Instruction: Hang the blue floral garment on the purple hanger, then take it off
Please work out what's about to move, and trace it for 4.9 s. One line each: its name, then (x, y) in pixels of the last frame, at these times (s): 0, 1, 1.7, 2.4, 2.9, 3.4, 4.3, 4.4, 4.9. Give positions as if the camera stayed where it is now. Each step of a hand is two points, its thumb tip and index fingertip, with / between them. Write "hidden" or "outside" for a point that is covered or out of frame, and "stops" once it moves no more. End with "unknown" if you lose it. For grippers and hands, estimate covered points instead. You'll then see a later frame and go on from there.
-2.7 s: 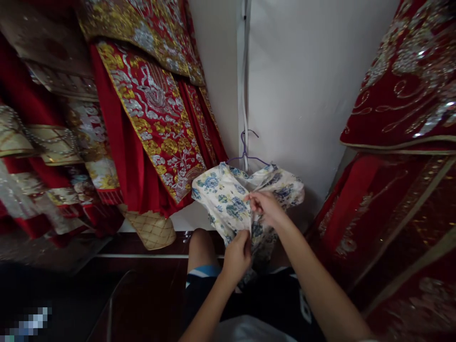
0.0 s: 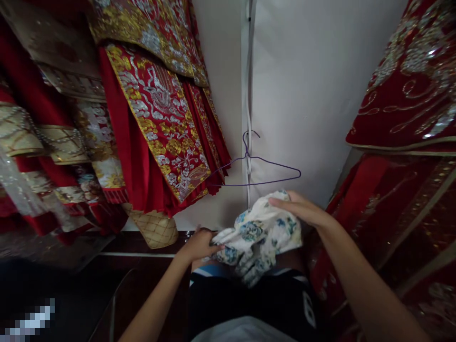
white garment with blue flowers: (256, 236) (249, 222) (254, 219) (259, 212) (255, 214) (257, 213) (190, 276) (193, 274) (256, 215)
purple wire hanger: (251, 169) (251, 169) (255, 165) (253, 161) (251, 161) (251, 157) (206, 212) (207, 215) (271, 160)
left hand: (225, 247)/(218, 247) (218, 189)/(213, 194) (218, 177)/(224, 174) (217, 177)/(216, 171) (216, 177)/(216, 166) (205, 183)/(207, 182) (233, 182)/(246, 203) (242, 184)/(253, 205) (207, 211)/(227, 207)
right hand: (270, 199)/(269, 203) (269, 188)/(274, 196) (293, 182)/(297, 167) unknown

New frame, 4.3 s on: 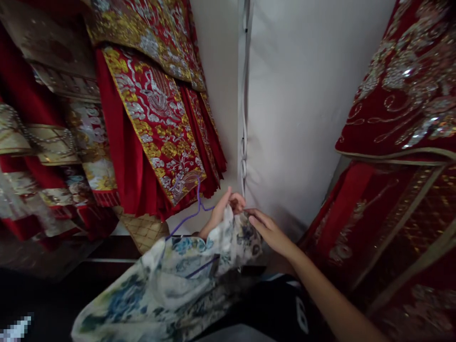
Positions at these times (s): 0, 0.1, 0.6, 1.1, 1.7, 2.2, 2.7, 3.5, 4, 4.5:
white garment with blue flowers: (182, 283) (184, 282) (250, 220) (243, 221) (241, 218) (243, 215) (245, 212) (250, 216) (247, 213) (256, 236)
purple wire hanger: (199, 217) (201, 219) (266, 166) (247, 171) stops
left hand: (228, 186)/(240, 208) (237, 189)/(248, 210) (201, 215)/(222, 211) (221, 236)/(218, 226) (232, 251)/(232, 243) (246, 247)/(246, 245) (251, 254)/(256, 255) (232, 167)/(233, 169) unknown
right hand: (249, 219)/(244, 215) (252, 223)/(251, 230) (308, 192)/(305, 194) (296, 184)/(293, 187) (247, 232)/(250, 245) (248, 242)/(248, 253) (253, 182)/(252, 187) (250, 190)/(247, 198) (258, 221)/(258, 231) (270, 240)/(273, 249)

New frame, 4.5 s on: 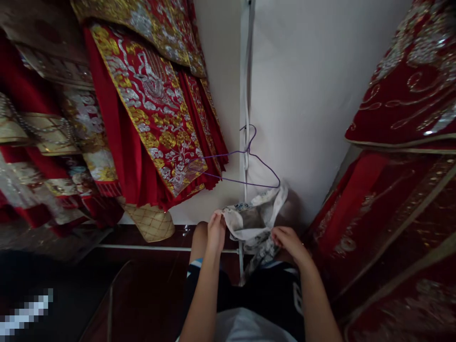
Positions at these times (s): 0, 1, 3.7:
white garment with blue flowers: (256, 226) (254, 230) (250, 209)
purple wire hanger: (241, 167) (241, 167) (251, 153)
left hand: (223, 211)/(225, 214) (220, 245)/(215, 243) (202, 174)/(206, 179)
right hand: (271, 231)/(274, 240) (270, 194)/(276, 199) (316, 173)/(294, 165)

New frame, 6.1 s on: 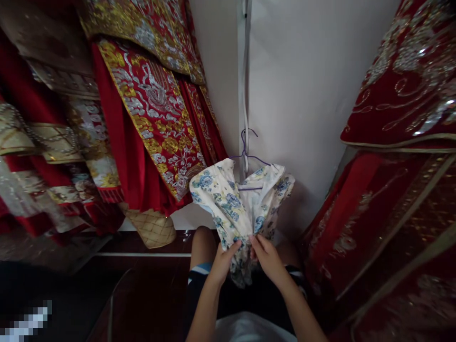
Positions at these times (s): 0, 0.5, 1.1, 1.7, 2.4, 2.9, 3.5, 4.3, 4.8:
white garment with blue flowers: (239, 211) (241, 213) (247, 207) (247, 205) (250, 211) (244, 210) (263, 215) (255, 250) (239, 222)
left hand: (239, 243)/(234, 228) (222, 236)/(217, 232) (255, 249)/(255, 251) (256, 227)/(257, 220) (233, 167)/(236, 168) unknown
right hand: (251, 237)/(253, 251) (259, 239)/(260, 251) (253, 213)/(248, 220) (256, 178)/(250, 183) (253, 191)/(254, 201) (252, 215)/(252, 225) (281, 223)/(279, 226) (252, 240)/(247, 233) (256, 181)/(253, 180)

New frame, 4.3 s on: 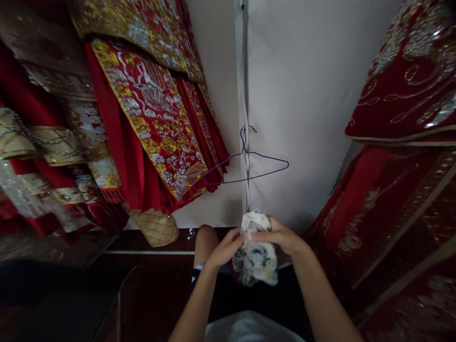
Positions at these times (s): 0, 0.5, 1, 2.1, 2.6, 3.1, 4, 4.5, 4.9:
white garment with blue flowers: (255, 249) (240, 221) (246, 220) (252, 215) (257, 208) (256, 208) (227, 216) (248, 200) (247, 205)
purple wire hanger: (244, 166) (244, 166) (244, 166) (248, 161) (245, 157) (243, 156) hidden hidden (250, 162)
left hand: (248, 233)/(253, 234) (213, 219)/(206, 224) (213, 198)/(206, 209) (222, 165)/(224, 167) (219, 171)/(221, 166) (207, 179)/(208, 186) unknown
right hand: (252, 239)/(248, 231) (257, 179)/(254, 178) (267, 187)/(272, 189) (290, 176)/(292, 168) unknown

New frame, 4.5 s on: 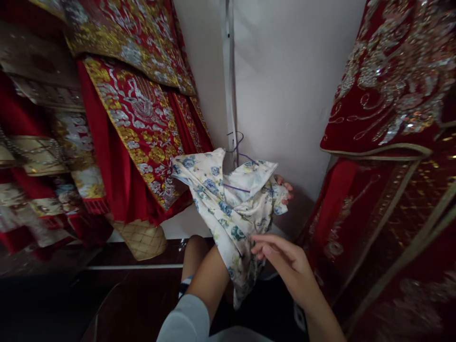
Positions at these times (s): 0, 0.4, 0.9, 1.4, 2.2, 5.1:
white garment with blue flowers: (234, 209) (234, 214) (229, 209) (233, 216) (235, 214) (238, 265)
right hand: (262, 249)/(251, 239) (256, 236)/(250, 236) (237, 231)/(239, 242) (237, 236)/(240, 244) (240, 226)/(241, 234) (242, 232)/(232, 247)

